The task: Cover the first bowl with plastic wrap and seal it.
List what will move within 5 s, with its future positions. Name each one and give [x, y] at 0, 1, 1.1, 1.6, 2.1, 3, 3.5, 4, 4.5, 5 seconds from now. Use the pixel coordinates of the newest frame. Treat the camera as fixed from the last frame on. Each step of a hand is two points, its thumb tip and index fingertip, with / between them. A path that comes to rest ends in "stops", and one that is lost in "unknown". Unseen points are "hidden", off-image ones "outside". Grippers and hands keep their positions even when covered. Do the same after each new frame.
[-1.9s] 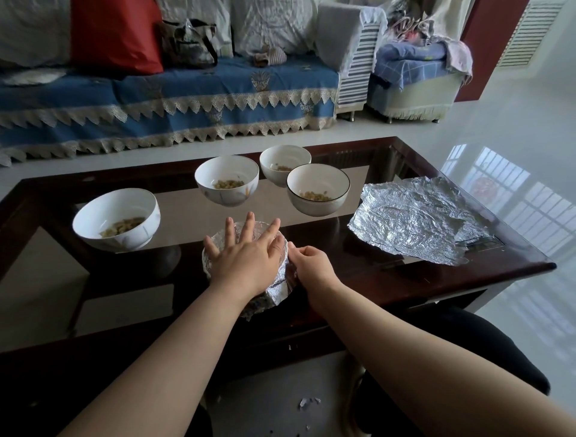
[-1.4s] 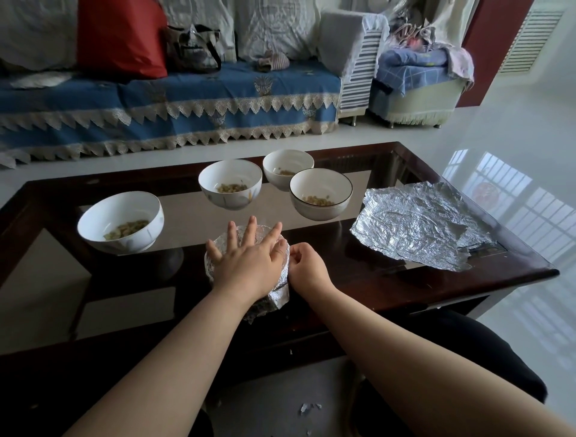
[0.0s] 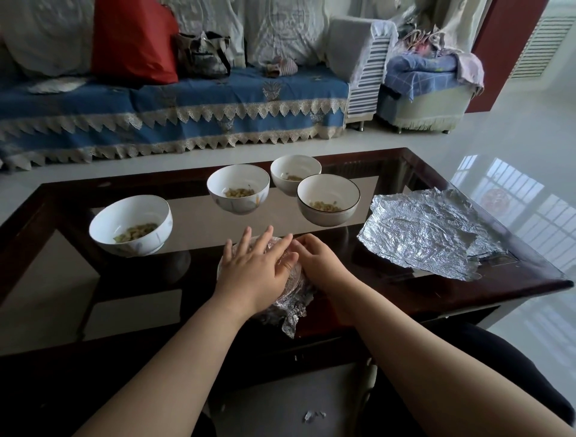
foil-covered bowl: [266, 279] [264, 277] [264, 277] [264, 275] [260, 272] stops
left hand: [293, 253]/[290, 228] [295, 255]/[292, 232] [295, 255]/[292, 232] [295, 254]/[291, 230] [294, 242]/[286, 225] [295, 252]/[286, 227] [294, 251]/[285, 227] [293, 250]/[284, 226] [292, 248]/[281, 225] [289, 246]/[279, 225]
right hand: [289, 241]/[288, 248] [289, 247]/[290, 260] [287, 250]/[288, 257] [298, 263]/[301, 270] [295, 244]/[289, 243] [301, 244]/[295, 260] [295, 244]/[289, 248] [298, 248]/[298, 253] [296, 254]/[291, 252] [292, 255]/[286, 253]

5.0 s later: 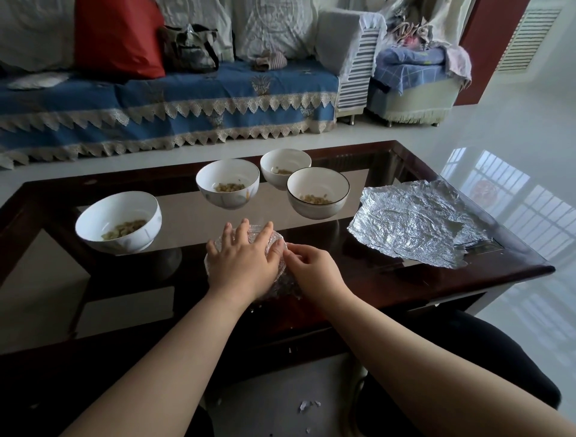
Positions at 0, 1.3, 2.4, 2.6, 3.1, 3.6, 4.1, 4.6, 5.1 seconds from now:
left hand: [280, 239]/[269, 219] [267, 239]/[252, 221] [265, 237]/[250, 220] [265, 237]/[250, 219] [265, 237]/[251, 219] [266, 236]/[250, 219] [267, 235]/[250, 219] [265, 232]/[248, 218] [268, 239]/[238, 218]
right hand: [282, 247]/[277, 246] [289, 245]/[288, 263] [284, 249]/[283, 259] [284, 252]/[283, 258] [285, 253]/[284, 255] [288, 250]/[286, 253] [297, 252]/[285, 261] [285, 273]/[285, 256] [295, 236]/[284, 244]

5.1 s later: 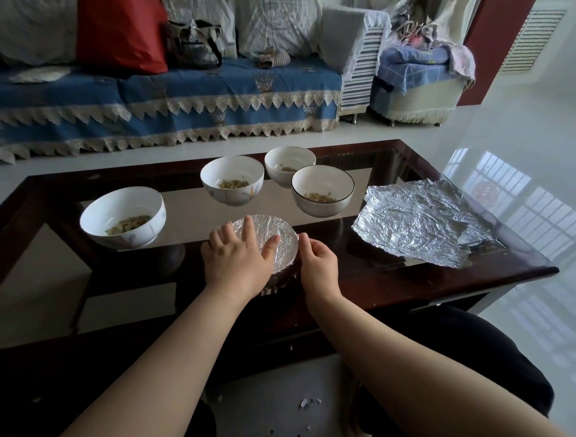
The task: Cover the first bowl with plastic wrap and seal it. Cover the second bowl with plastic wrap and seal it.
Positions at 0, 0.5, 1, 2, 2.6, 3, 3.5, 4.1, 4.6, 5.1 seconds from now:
foil-covered bowl: [259, 251] [258, 251] [259, 250] [265, 252] [219, 249] [179, 230] [154, 214] [142, 201] stops
white patterned bowl with food: [123, 218] [123, 218] [123, 218] [123, 218] [108, 215] [66, 165] [81, 167] [230, 228] [281, 242] [283, 243]
left hand: [273, 236]/[243, 215] [270, 235]/[242, 217] [270, 234]/[239, 217] [209, 212]/[214, 228] [127, 221]/[133, 224] [96, 185]/[104, 191] [112, 189]/[121, 193] [218, 236]/[226, 235] [248, 237]/[256, 240] [225, 205]/[232, 218]
right hand: [300, 233]/[289, 242] [297, 237]/[284, 239] [297, 244]/[288, 241] [296, 227]/[288, 256] [249, 244]/[245, 255] [205, 224]/[208, 234] [166, 196]/[170, 212] [287, 209]/[277, 230] [330, 228]/[326, 233] [354, 242]/[366, 228]

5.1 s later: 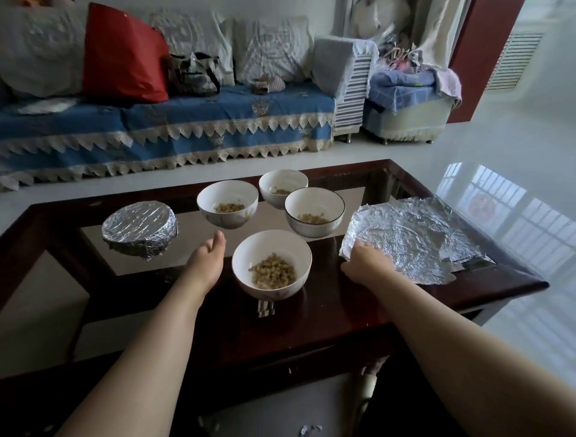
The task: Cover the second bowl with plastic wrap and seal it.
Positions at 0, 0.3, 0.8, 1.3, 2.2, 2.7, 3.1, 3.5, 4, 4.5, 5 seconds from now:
crinkled aluminum foil sheet: [398, 241] [407, 232] [253, 233] [282, 223] [274, 266] [270, 262] [270, 276] [273, 274] [271, 271] [274, 273] [274, 279]
left hand: [219, 230]/[226, 241] [215, 224]/[228, 233] [208, 202]/[225, 201] [225, 217]/[220, 216] [227, 234]/[213, 214] [273, 247]/[263, 226] [264, 254]/[260, 231] [272, 252]/[268, 228] [273, 254]/[269, 228] [275, 255]/[272, 226] [275, 258]/[272, 231]
right hand: [346, 261]/[358, 247] [373, 226]/[370, 236] [282, 248]/[267, 234] [333, 218]/[330, 212] [320, 253]/[326, 261] [284, 245]/[278, 224] [276, 261]/[279, 237] [289, 244]/[297, 249] [290, 238]/[301, 213] [277, 254]/[276, 225] [281, 247]/[276, 231]

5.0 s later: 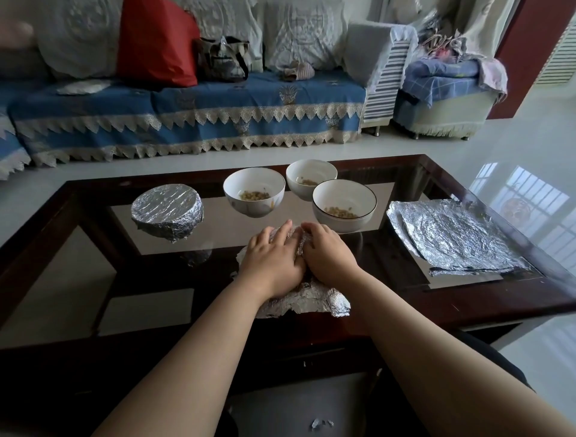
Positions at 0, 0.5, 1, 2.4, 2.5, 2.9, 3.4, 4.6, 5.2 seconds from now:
left hand: [301, 250]/[299, 222] [298, 247]/[299, 221] [274, 232]/[288, 225] [295, 252]/[281, 224] [295, 252]/[281, 224] [297, 253]/[292, 226] [307, 253]/[312, 226] [311, 262]/[319, 235] [313, 263]/[324, 235]
right hand: [307, 240]/[303, 222] [302, 265]/[302, 244] [303, 262]/[298, 252] [303, 269]/[306, 235] [313, 249]/[324, 227] [321, 246]/[318, 247] [327, 241]/[324, 239] [326, 248]/[322, 258] [324, 250]/[316, 252]

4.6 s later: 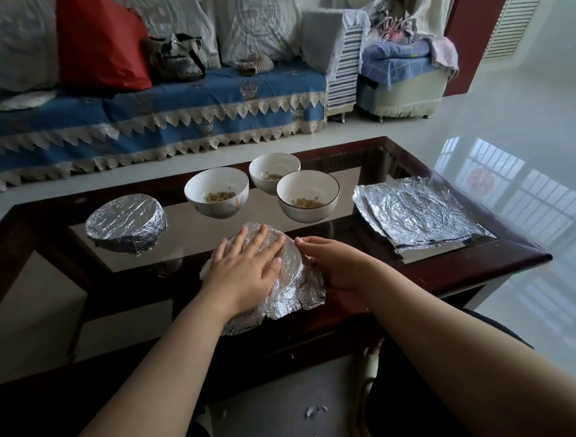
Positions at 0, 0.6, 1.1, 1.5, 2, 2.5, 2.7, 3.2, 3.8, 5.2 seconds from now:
crinkled aluminum foil sheet: [266, 276] [266, 276] [265, 277] [265, 278] [263, 279] [260, 281] [259, 281] [256, 281] [258, 284] [254, 284]
left hand: [278, 256]/[284, 228] [281, 258]/[289, 228] [281, 259]/[290, 228] [281, 259]/[291, 228] [279, 258]/[288, 229] [277, 258]/[285, 228] [276, 257]/[284, 228] [273, 252]/[273, 226] [291, 283]/[276, 235] [293, 280]/[284, 236]
right hand: [292, 241]/[290, 251] [290, 243]/[283, 246] [292, 242]/[283, 250] [291, 238]/[299, 253] [284, 240]/[280, 255] [282, 240]/[285, 254] [281, 248]/[289, 251] [281, 230]/[287, 246] [281, 234]/[285, 244] [281, 248]/[285, 253]

